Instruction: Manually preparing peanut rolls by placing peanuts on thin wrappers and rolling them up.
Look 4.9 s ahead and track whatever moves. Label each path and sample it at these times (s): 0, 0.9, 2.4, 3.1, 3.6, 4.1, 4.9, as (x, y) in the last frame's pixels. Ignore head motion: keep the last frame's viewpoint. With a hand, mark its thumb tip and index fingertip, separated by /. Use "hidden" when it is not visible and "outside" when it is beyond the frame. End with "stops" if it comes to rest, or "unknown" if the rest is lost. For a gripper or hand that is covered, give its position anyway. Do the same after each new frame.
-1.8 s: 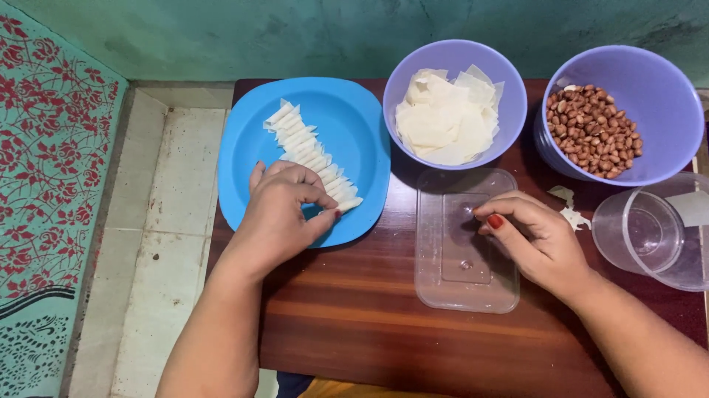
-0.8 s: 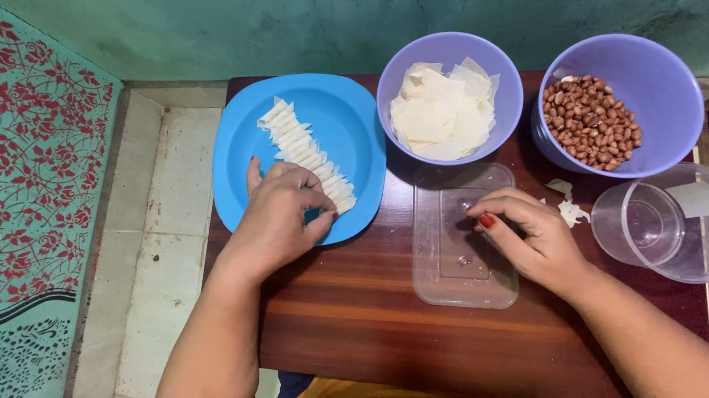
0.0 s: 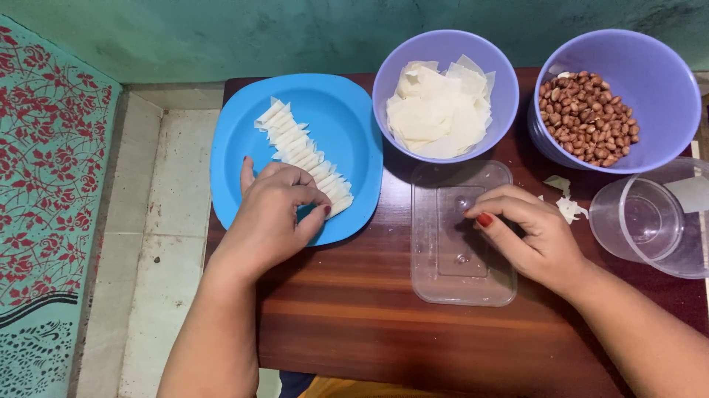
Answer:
thin white wrapper roll: (339, 206) (340, 202) (457, 211) (455, 222) (463, 224) (464, 229) (466, 216)
left hand: (323, 211)/(324, 208) (326, 204)/(330, 204) (465, 228)/(462, 216) (478, 246)/(465, 208) (472, 246)/(464, 209) (464, 239)/(458, 207) (469, 237)/(462, 200)
right hand: (481, 215)/(468, 220) (483, 216)/(470, 223) (484, 226)/(479, 215) (476, 227)/(471, 225) (476, 234)/(470, 225) (486, 232)/(473, 224) (479, 232)/(469, 202)

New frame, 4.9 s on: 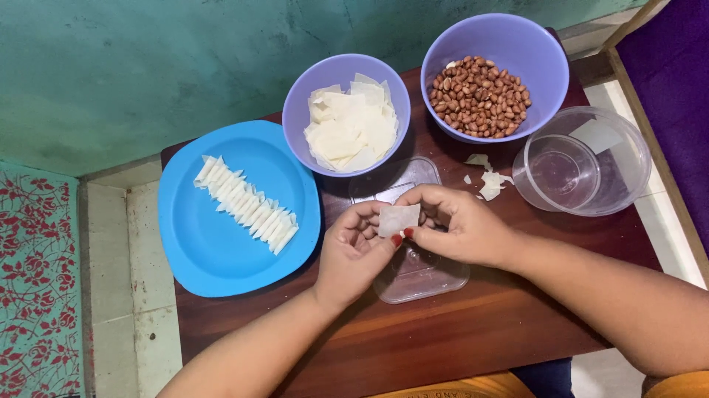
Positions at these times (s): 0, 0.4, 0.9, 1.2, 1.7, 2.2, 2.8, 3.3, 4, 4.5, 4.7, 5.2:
thin white wrapper roll: (399, 219) (401, 220) (402, 233) (399, 229) (392, 220) (408, 233) (402, 233) (408, 233) (394, 217) (398, 224) (398, 222) (402, 227)
left hand: (403, 239)/(388, 207) (406, 245)/(387, 209) (399, 240)/(383, 202) (399, 242)/(384, 204) (412, 245)/(390, 204) (399, 245)/(396, 214) (397, 239)/(386, 207) (398, 243)/(400, 223) (396, 233)/(380, 202) (392, 228)/(384, 200) (397, 239)/(378, 197) (401, 238)/(384, 201)
right hand: (411, 232)/(394, 207) (414, 230)/(397, 201) (414, 230)/(395, 202) (413, 232)/(397, 205) (413, 229)/(398, 197) (409, 231)/(399, 193) (417, 232)/(398, 196) (410, 232)/(398, 194) (412, 237)/(393, 201) stops

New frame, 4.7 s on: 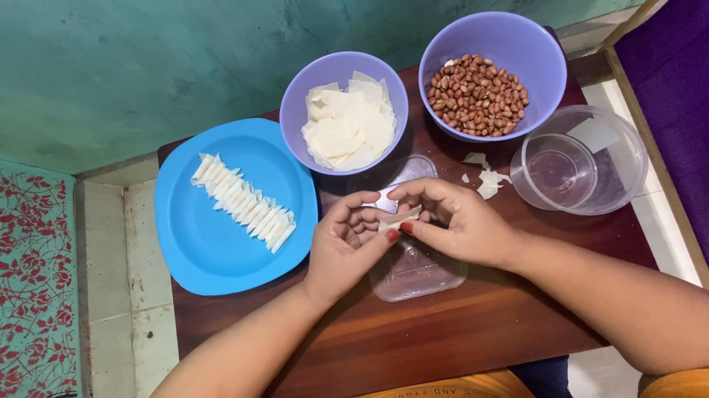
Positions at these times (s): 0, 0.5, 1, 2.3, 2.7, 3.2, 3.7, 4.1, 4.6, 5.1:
thin white wrapper roll: (398, 220) (402, 225) (401, 225) (399, 226) (397, 226) (396, 234) (278, 214) (282, 231) stops
left hand: (396, 237)/(378, 195) (401, 236)/(383, 199) (396, 237)/(385, 199) (396, 234)/(386, 200) (398, 236)/(384, 203) (404, 237)/(403, 212) (270, 222)/(268, 202) (273, 242)/(276, 228) (279, 244)/(281, 238) (278, 243)/(282, 233)
right hand: (409, 228)/(392, 195) (410, 232)/(391, 197) (407, 235)/(390, 200) (405, 236)/(391, 195) (408, 233)/(394, 193) (409, 226)/(393, 195) (407, 216)/(392, 194) (401, 224)/(388, 213) (399, 227)/(387, 221) (399, 226)/(388, 223)

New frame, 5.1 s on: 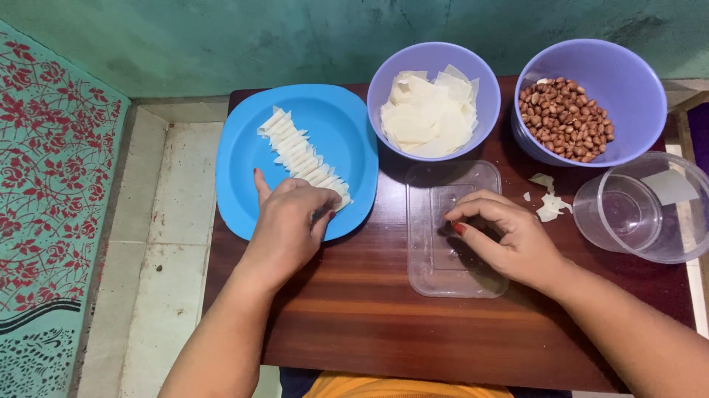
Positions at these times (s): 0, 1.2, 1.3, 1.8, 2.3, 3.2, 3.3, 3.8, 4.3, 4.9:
thin white wrapper roll: (340, 203) (342, 202) (343, 204) (339, 206) (336, 208) (340, 203) (340, 203) (341, 205) (438, 248) (450, 249)
left hand: (331, 212)/(337, 204) (325, 211)/(346, 199) (326, 212)/(348, 202) (326, 210)/(348, 197) (316, 201)/(337, 183) (332, 211)/(340, 191) (331, 212)/(340, 191) (329, 210)/(340, 186) (427, 249)/(432, 220) (430, 233)/(438, 213)
right hand: (459, 228)/(449, 222) (457, 233)/(447, 229) (457, 233)/(447, 230) (456, 233)/(446, 232) (454, 235)/(445, 233) (453, 236)/(444, 235) (454, 236)/(445, 235) (454, 235)/(444, 235) (455, 249)/(445, 236) (464, 242)/(461, 239)

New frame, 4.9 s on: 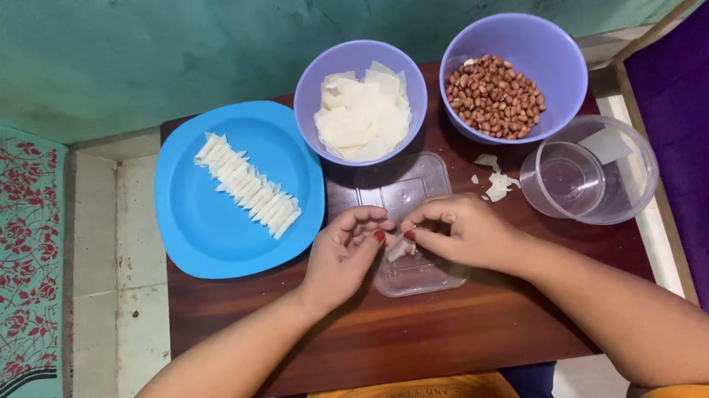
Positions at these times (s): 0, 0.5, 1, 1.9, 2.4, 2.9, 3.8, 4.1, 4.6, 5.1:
thin white wrapper roll: (400, 248) (396, 223) (402, 228) (391, 228) stops
left hand: (380, 234)/(385, 213) (400, 255)/(407, 237) (388, 248)/(396, 234) (390, 254)/(388, 247) (392, 252)/(390, 246) (394, 254)/(393, 245) (393, 249)/(390, 245) (392, 247)/(391, 243) (390, 242)/(389, 240) (392, 249)/(393, 246)
right hand: (414, 238)/(409, 235) (422, 271)/(418, 268) (426, 275)/(425, 271) (402, 249)/(399, 245) (405, 247)/(411, 247) stops

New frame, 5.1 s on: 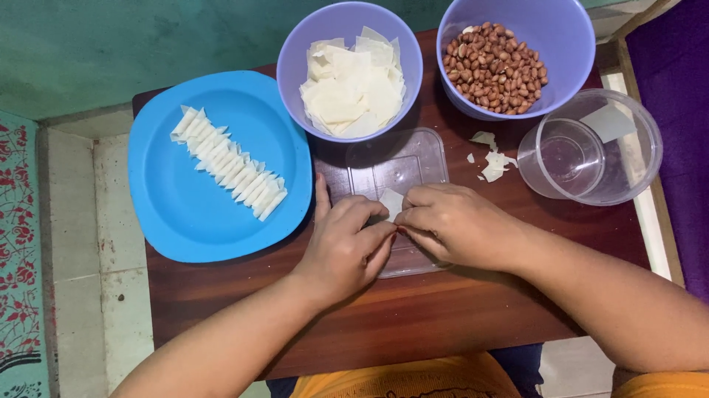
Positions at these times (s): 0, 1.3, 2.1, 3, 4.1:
thin white wrapper roll: (391, 206) (397, 208) (396, 208) (403, 217) (397, 210)
right hand: (406, 227)/(412, 228) (417, 218)/(415, 214) (414, 219)/(414, 219) (425, 214)/(418, 215) (414, 228)/(417, 221)

